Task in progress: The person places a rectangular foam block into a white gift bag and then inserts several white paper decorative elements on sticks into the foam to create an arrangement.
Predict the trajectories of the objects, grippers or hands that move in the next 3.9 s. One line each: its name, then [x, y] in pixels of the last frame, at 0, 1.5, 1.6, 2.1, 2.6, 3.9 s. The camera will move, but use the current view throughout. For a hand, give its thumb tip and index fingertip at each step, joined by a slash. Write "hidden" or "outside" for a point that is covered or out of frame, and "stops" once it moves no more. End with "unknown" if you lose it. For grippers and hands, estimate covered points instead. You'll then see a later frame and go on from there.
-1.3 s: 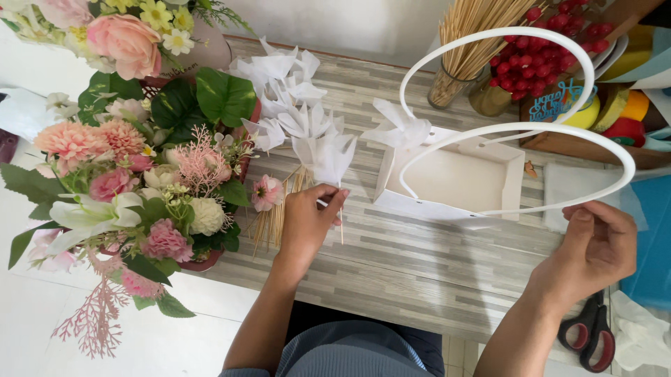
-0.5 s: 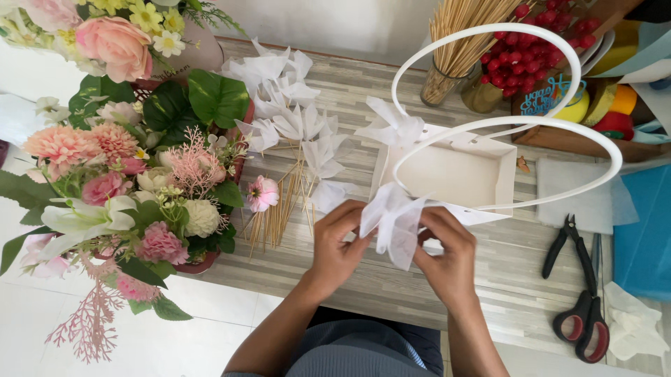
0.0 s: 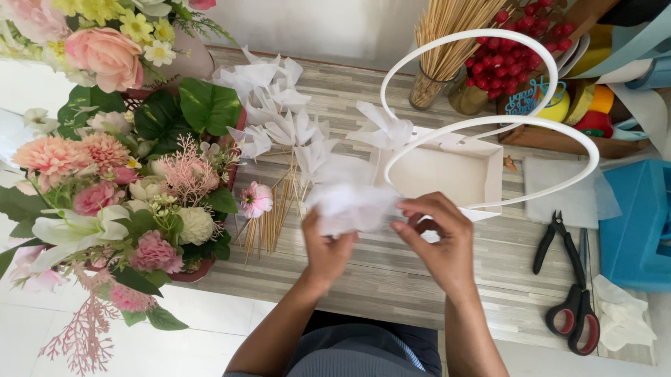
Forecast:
white paper flower on a stick: [351, 209] [365, 147] [366, 146] [370, 145] [377, 148] [380, 147]
left hand: [352, 223]/[349, 218] [369, 162]/[366, 154] [369, 160]/[367, 153] [371, 163]/[367, 154] [377, 168]/[376, 155] [387, 167]/[365, 122]
right hand: [389, 222]/[398, 203] [393, 167]/[386, 160] [393, 166]/[386, 161] [396, 166]/[390, 164] [391, 171]/[387, 153] [397, 165]/[389, 156]

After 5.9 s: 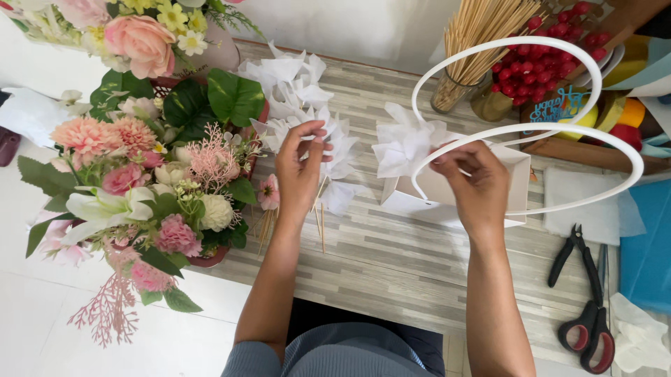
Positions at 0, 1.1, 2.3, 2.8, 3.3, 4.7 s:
white paper flower on a stick: [335, 157] [331, 156] [345, 178] [345, 176] [370, 174] [387, 171]
left hand: [317, 140]/[321, 125] [325, 178]/[325, 167] [371, 189]/[370, 183] [370, 178]/[372, 173] [397, 180]/[394, 172] [391, 181]/[389, 177]
right hand: [440, 155]/[445, 149] [446, 221]/[446, 221] [391, 218]/[394, 206] [433, 176]/[413, 167] [427, 174]/[417, 172] [420, 178]/[410, 164]

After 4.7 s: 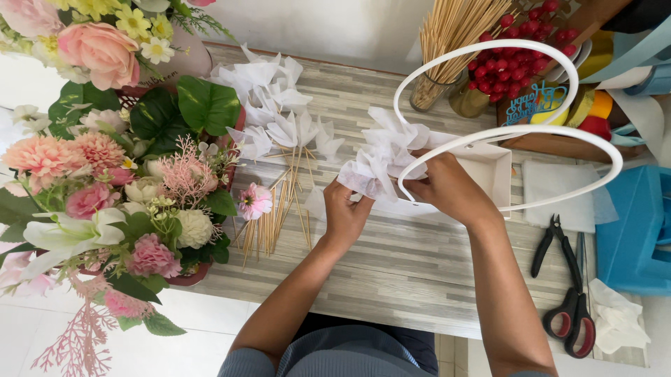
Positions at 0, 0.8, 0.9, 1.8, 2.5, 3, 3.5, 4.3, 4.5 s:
white paper flower on a stick: [369, 175] [379, 172] [380, 173] [398, 171] [399, 171] [397, 164] [393, 168] [387, 178] [387, 178]
left hand: [374, 185]/[371, 181] [381, 185]/[376, 171] [382, 185]/[377, 170] [377, 178]/[370, 181] [383, 187]/[373, 190] [381, 172]/[381, 169] [368, 173]/[369, 167] [372, 147]/[370, 154] [363, 132]/[367, 124]
right hand: [402, 181]/[392, 167] [403, 182]/[392, 170] [400, 180]/[390, 168] [403, 178]/[401, 169] [406, 182]/[404, 166] [416, 175]/[413, 157] [402, 167]/[396, 155] [421, 129]/[425, 133] [418, 139]/[421, 141]

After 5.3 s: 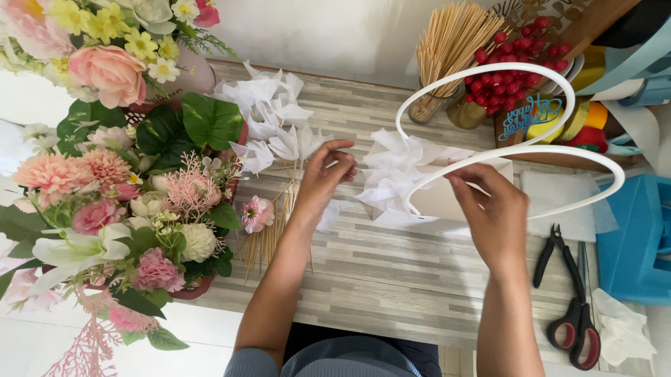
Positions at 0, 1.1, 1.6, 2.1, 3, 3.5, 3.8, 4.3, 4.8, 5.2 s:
white paper flower on a stick: [330, 214] [327, 222] [333, 208] [327, 239] [366, 234] [361, 231] [360, 226] [364, 227] [367, 238] [358, 235]
left hand: [350, 159]/[350, 143] [310, 202]/[319, 204] [320, 204]/[325, 199] [335, 230]/[333, 216] [360, 230]/[358, 228] [361, 225]/[360, 217] [367, 231]/[365, 217] [372, 232]/[370, 228] [363, 224]/[368, 227] [364, 226]/[363, 227]
right hand: [456, 179]/[454, 171] [518, 224]/[515, 226] [448, 257]/[445, 255] [346, 232]/[344, 223] [392, 227]/[386, 236] [391, 224]/[389, 220] [380, 236]/[380, 221] [368, 233]/[371, 229] [388, 225]/[385, 220] [393, 229]/[390, 230]

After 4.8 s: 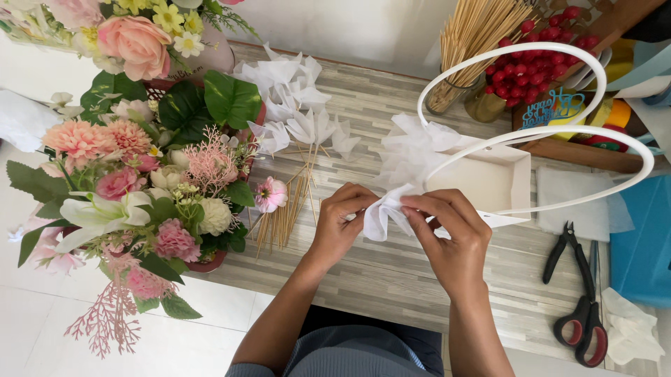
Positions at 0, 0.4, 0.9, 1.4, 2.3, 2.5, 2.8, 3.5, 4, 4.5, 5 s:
white paper flower on a stick: [389, 213] [379, 210] [380, 203] [381, 191] [463, 242] [498, 228] [454, 193] [451, 200] [457, 196] [453, 192] [450, 190]
left hand: [380, 205]/[385, 208] [381, 207]/[380, 208] [379, 208]/[375, 202] [378, 211]/[377, 206] [410, 204]/[413, 193] [410, 194]/[410, 192] [400, 187]/[403, 186] [404, 184]/[398, 181] [410, 187]/[394, 177] [411, 188]/[396, 171] [413, 190]/[397, 172]
right hand: [408, 205]/[405, 199] [411, 210]/[409, 210] [391, 219]/[391, 215] [369, 222]/[369, 223] [424, 216]/[433, 222] [453, 202]/[464, 210] [457, 201]/[459, 209] [456, 210]/[456, 200] [457, 213]/[460, 193] [450, 201]/[452, 198] [438, 201]/[432, 196]

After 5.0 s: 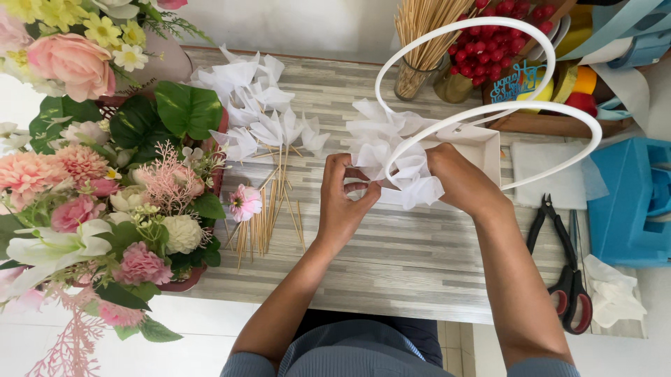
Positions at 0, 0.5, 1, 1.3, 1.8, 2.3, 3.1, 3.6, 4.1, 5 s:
white paper flower on a stick: [415, 180] [414, 179] [414, 179] [421, 176] [417, 192] [418, 192] [419, 185] [413, 185] [424, 194] [409, 180]
left hand: [380, 183]/[362, 166] [379, 181]/[362, 166] [377, 182]/[358, 162] [399, 192]/[411, 180] [394, 194]/[391, 198] [392, 195]/[397, 198] [399, 205]/[406, 187] [393, 189]/[404, 180] [410, 197]/[406, 192] [387, 174]/[336, 140]
right hand: [407, 191]/[400, 186] [407, 188]/[405, 186] [402, 183]/[398, 176] [458, 163]/[454, 152] [429, 179]/[429, 164] [410, 180]/[395, 178] [407, 171]/[399, 172] [426, 190]/[430, 171] [440, 183]/[441, 173] [452, 202]/[454, 200]

